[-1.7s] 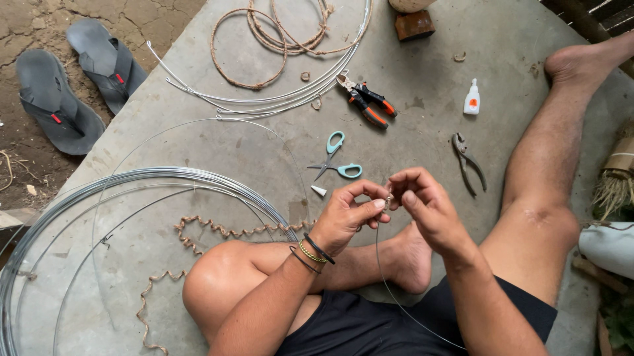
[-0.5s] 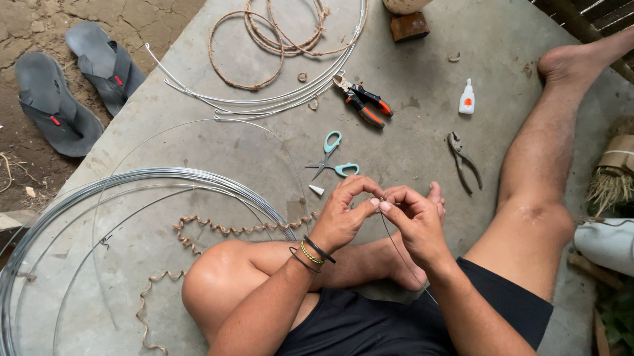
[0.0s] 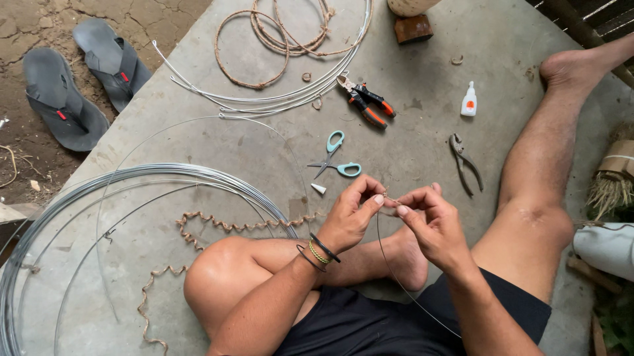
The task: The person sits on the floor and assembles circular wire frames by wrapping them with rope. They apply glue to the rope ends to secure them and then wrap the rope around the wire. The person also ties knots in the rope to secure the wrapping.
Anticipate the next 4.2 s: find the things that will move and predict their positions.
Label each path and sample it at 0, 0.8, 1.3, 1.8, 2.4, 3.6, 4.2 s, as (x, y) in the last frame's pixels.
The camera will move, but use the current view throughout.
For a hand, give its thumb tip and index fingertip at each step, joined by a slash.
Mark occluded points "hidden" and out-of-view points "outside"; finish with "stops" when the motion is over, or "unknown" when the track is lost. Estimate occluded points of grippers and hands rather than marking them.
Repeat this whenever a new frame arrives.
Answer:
long curly brown rope: (185, 218) (205, 221) stops
left hand: (381, 197)/(383, 194) (383, 200)/(385, 199) (381, 196)/(381, 189) (378, 196)/(377, 183) (379, 196)/(377, 185) (375, 189)/(374, 187) (373, 190)/(373, 180)
right hand: (399, 209)/(398, 203) (394, 186)/(385, 180) (392, 198)/(393, 186) (394, 200)/(394, 189) (392, 200)/(387, 190) (390, 199)/(380, 186) (388, 197)/(378, 187)

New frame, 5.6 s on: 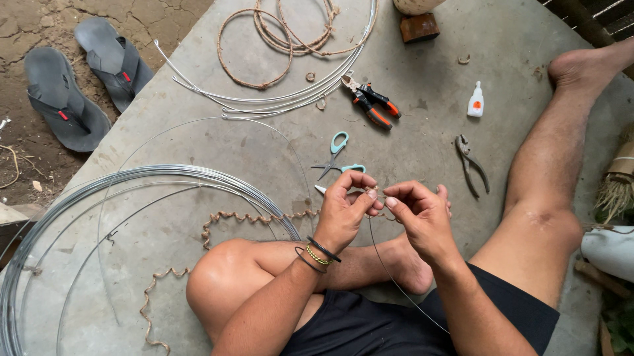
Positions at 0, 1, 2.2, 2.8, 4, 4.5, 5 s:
thin curved metal wire with hooked ends: (406, 295) (416, 297) (422, 296) (421, 288) (422, 291) (417, 298) (416, 296)

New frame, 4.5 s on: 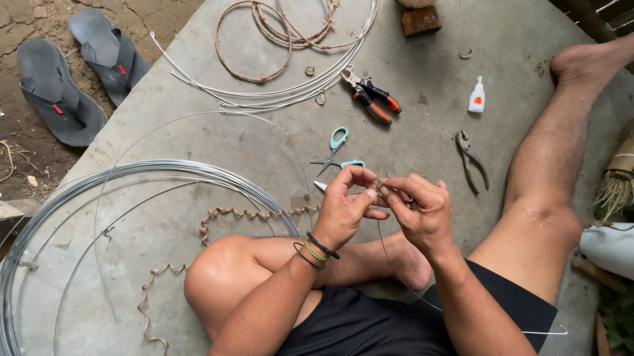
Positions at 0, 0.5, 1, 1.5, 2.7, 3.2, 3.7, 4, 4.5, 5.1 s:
thin curved metal wire with hooked ends: (417, 295) (417, 292) (399, 307) (402, 308) (405, 308) (401, 309) (401, 312) (400, 315) stops
left hand: (372, 189)/(373, 177) (375, 188)/(376, 174) (381, 195)/(383, 187) (381, 199)/(386, 191) (380, 200)/(387, 187) (382, 197)/(387, 195) (383, 201)/(388, 193) (382, 202)/(386, 194) (381, 202)/(387, 193) (378, 199)/(390, 190)
right hand: (385, 189)/(385, 181) (388, 194)/(386, 184) (389, 201)/(390, 189) (393, 203)/(394, 196) (394, 202)/(394, 193) (401, 205)/(395, 194) (407, 208)/(395, 195) stops

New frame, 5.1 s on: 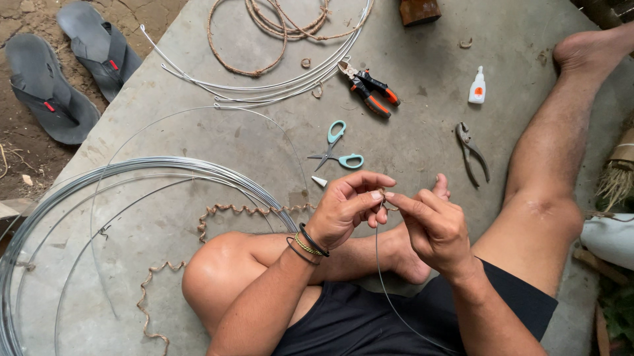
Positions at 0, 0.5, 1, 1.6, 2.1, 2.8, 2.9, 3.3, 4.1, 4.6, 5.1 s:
thin curved metal wire with hooked ends: (396, 311) (397, 311) (397, 311) (394, 312) (389, 313) (405, 314) (405, 315) (409, 301) (406, 303) (405, 298) (397, 304)
left hand: (378, 194)/(390, 185) (382, 203)/(396, 200) (384, 204)/(396, 200) (381, 206)/(392, 202) (380, 205)/(389, 207) (381, 201)/(398, 202) (381, 203)/(396, 203) (386, 202)/(397, 203) (388, 206)/(395, 209) (380, 202)/(389, 205) (379, 199)/(387, 194)
right hand: (405, 207)/(393, 192) (406, 211)/(418, 200) (408, 213)/(421, 199) (411, 207)/(413, 198) (418, 210)/(405, 203) (399, 211)/(395, 199) (406, 213)/(408, 199) (396, 265)/(384, 258) (398, 261)/(382, 260) (403, 222)/(413, 189) (401, 209)/(398, 206)

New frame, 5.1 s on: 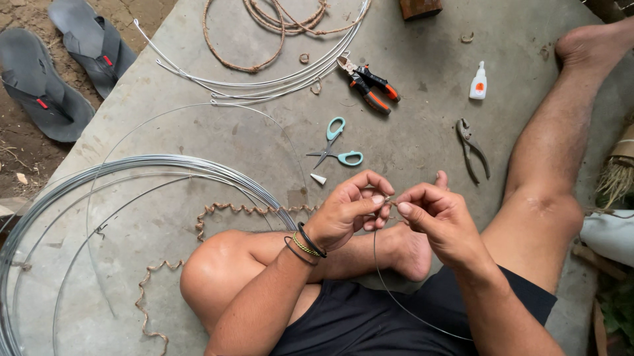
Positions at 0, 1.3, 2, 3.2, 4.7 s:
thin curved metal wire with hooked ends: (398, 304) (382, 304) stops
left hand: (381, 198)/(388, 193) (394, 201)/(397, 195) (396, 203)/(398, 197) (387, 199)/(390, 191) (388, 209)/(399, 199)
right hand: (403, 207)/(399, 204) (412, 221)/(412, 213) (410, 191)/(410, 185) (399, 208)/(399, 210) (402, 218)/(402, 212)

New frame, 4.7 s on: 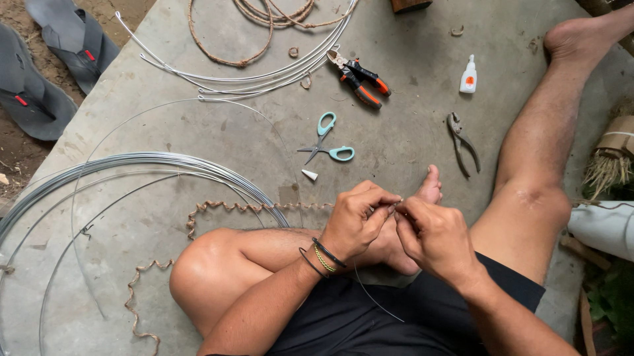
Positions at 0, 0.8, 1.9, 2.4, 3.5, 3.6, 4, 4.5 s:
left hand: (387, 207)/(397, 197) (392, 207)/(388, 186) (380, 200)/(385, 191) (383, 198)/(390, 191) (388, 200)/(389, 192) (389, 201)/(389, 194) stops
right hand: (401, 216)/(400, 210) (414, 210)/(399, 199) (388, 211)/(389, 215) (387, 216)/(383, 214) (402, 226)/(399, 223) (405, 226)/(401, 223) (399, 216)/(398, 211) (399, 185)/(399, 179)

